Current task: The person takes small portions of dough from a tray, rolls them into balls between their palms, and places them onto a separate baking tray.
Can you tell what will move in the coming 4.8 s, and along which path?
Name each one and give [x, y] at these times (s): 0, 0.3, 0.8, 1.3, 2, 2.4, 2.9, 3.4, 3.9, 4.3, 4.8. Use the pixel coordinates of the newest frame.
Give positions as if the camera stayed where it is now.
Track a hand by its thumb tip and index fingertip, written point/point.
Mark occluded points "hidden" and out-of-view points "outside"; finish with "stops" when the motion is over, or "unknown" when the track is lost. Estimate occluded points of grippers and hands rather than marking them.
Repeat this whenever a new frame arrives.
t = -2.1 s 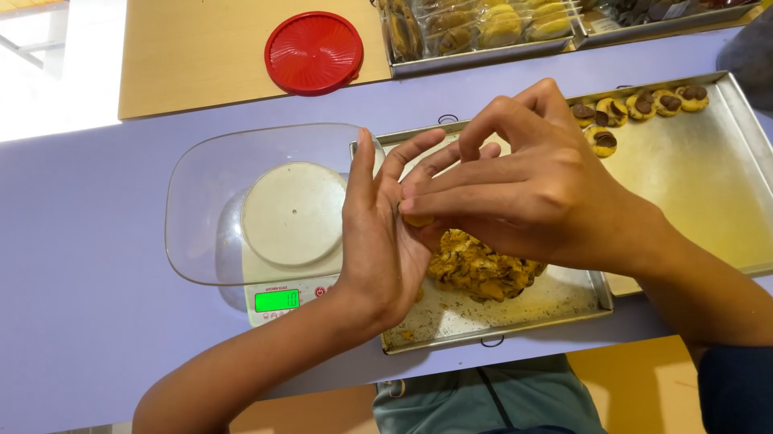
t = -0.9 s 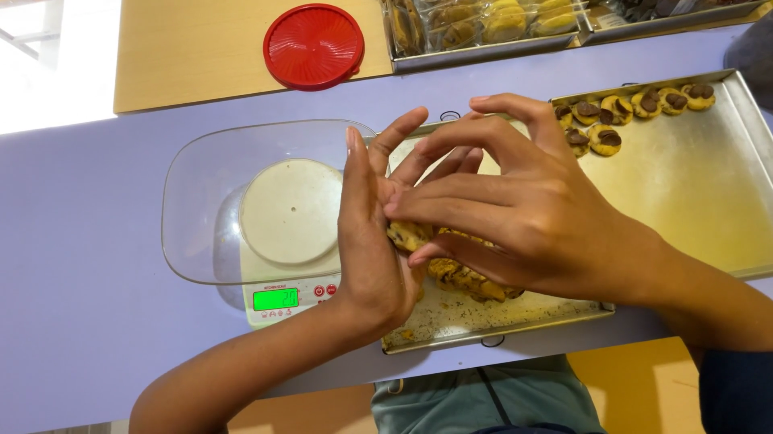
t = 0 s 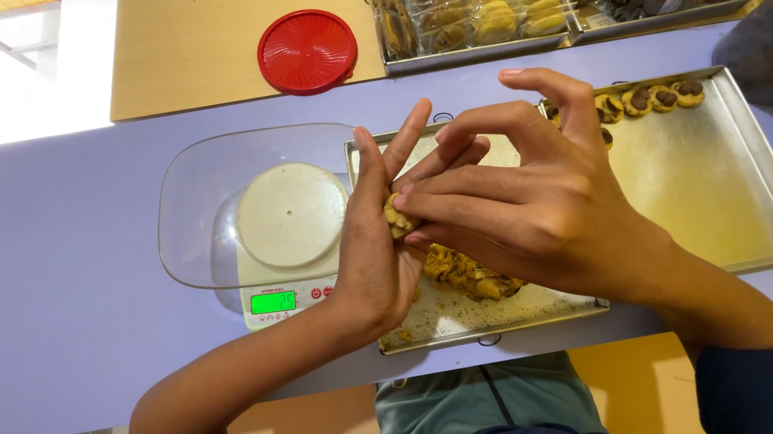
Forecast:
small chocolate chip dough piece: [400, 216] [400, 210] [406, 204] [382, 216] [420, 237] hidden hidden hidden hidden hidden [422, 219]
left hand: [361, 133]/[429, 99] [367, 133]/[432, 100] [377, 132]/[438, 114] [346, 147]/[405, 119] [376, 175]/[444, 136] [425, 198]/[478, 161] [352, 134]/[429, 90] [416, 177]/[501, 159] [373, 133]/[456, 100] [365, 143]/[435, 139] [394, 152]/[446, 143]
right hand: [404, 220]/[399, 200] [401, 227]/[401, 204] [408, 223]/[409, 204] [486, 208]/[486, 181] [481, 296]/[421, 188] [391, 296]/[333, 135] outside/[291, 267] [406, 188]/[381, 30] outside/[307, 250] [400, 292]/[374, 140] [519, 234]/[390, 13]

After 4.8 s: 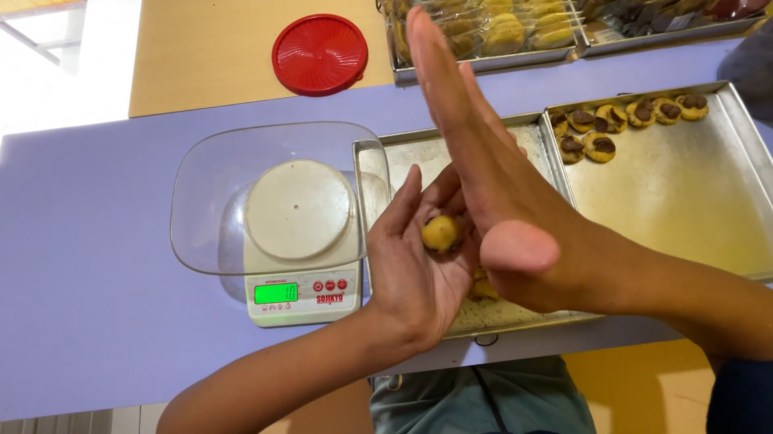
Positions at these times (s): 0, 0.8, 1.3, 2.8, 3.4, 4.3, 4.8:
small chocolate chip dough piece: [441, 234] hidden hidden [407, 208] [424, 204] [439, 219] [435, 221]
left hand: [416, 167]/[467, 161] [366, 165]/[466, 97] [345, 157]/[443, 99] [315, 138]/[434, 103] [317, 112]/[465, 60] [339, 130]/[476, 89] [344, 140]/[460, 104]
right hand: [552, 260]/[427, 41] [479, 355]/[378, 140] [456, 331]/[375, 151] [491, 317]/[411, 110] [453, 218]/[438, 163] [458, 218]/[447, 160] [434, 237]/[408, 203]

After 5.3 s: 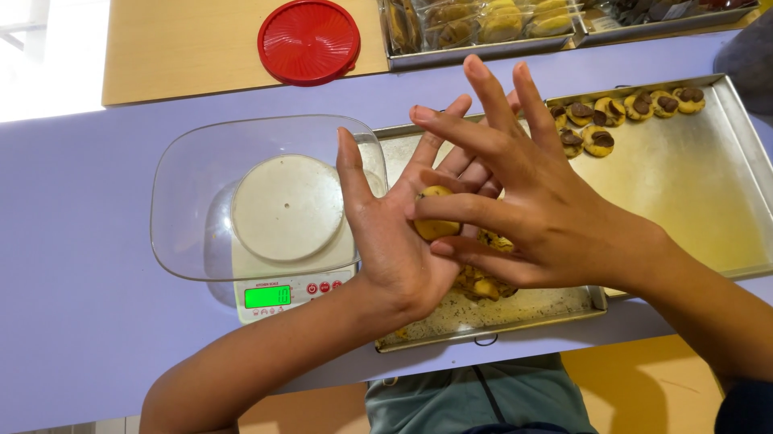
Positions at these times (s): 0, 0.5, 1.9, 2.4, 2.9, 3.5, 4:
small chocolate chip dough piece: [436, 213] [443, 216] [622, 139] stops
left hand: [344, 130]/[467, 97] [338, 131]/[444, 92] [372, 166]/[458, 156] [373, 163]/[457, 154] stops
right hand: [435, 243]/[413, 218] [451, 230]/[426, 178] [634, 122]/[645, 120] [600, 119]/[613, 104] [608, 105]/[620, 102] stops

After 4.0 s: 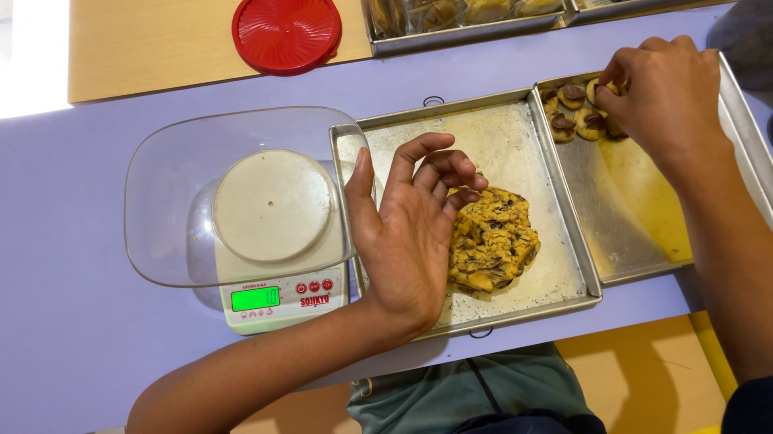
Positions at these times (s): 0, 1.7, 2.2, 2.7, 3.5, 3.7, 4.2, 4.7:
dark chocolate chunk: hidden hidden hidden [657, 117] [630, 118] stops
left hand: [362, 159]/[448, 149] [440, 187]/[462, 213] [407, 168]/[435, 197] [416, 171]/[439, 199] [418, 166]/[441, 194] [417, 166]/[442, 194] stops

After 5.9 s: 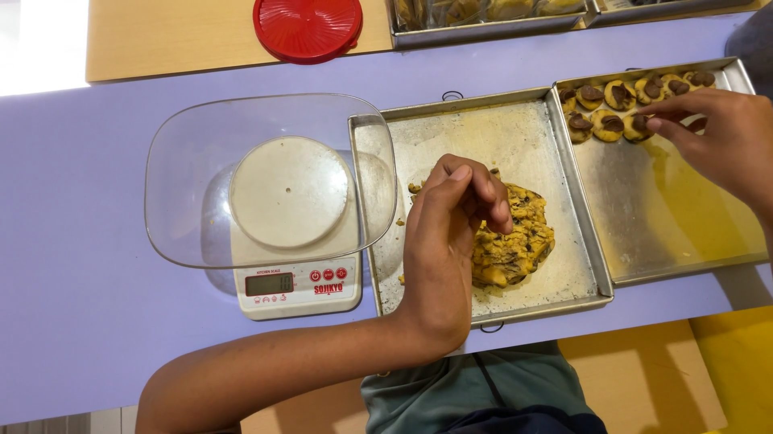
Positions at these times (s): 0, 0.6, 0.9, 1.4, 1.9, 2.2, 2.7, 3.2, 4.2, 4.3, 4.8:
right hand: [650, 122]/[646, 112] [646, 129]/[643, 115] [649, 121]/[637, 113] [646, 133]/[630, 116] [647, 132]/[656, 120] [650, 127]/[659, 120] [653, 120]/[646, 117] [654, 118]/[648, 111] stops

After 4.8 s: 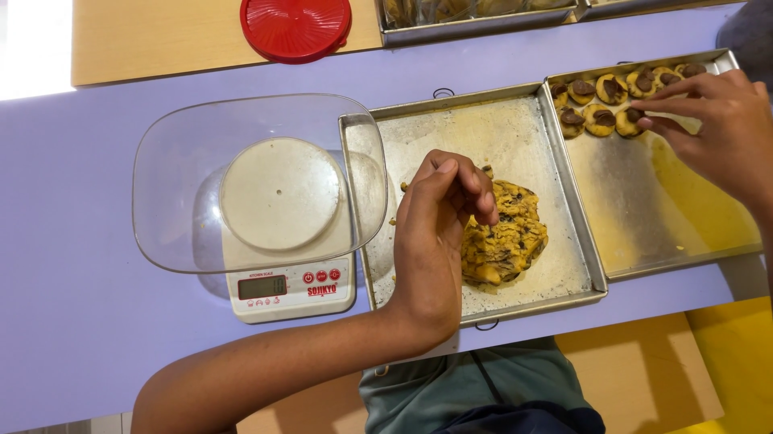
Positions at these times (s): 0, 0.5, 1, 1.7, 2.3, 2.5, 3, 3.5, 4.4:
right hand: [644, 122]/[641, 99] [667, 111]/[655, 88] [634, 128]/[639, 106] [640, 118]/[635, 104] [641, 128]/[639, 93] [671, 91]/[671, 58] [603, 184]/[588, 140] [526, 245]/[512, 187] [537, 227]/[537, 208]

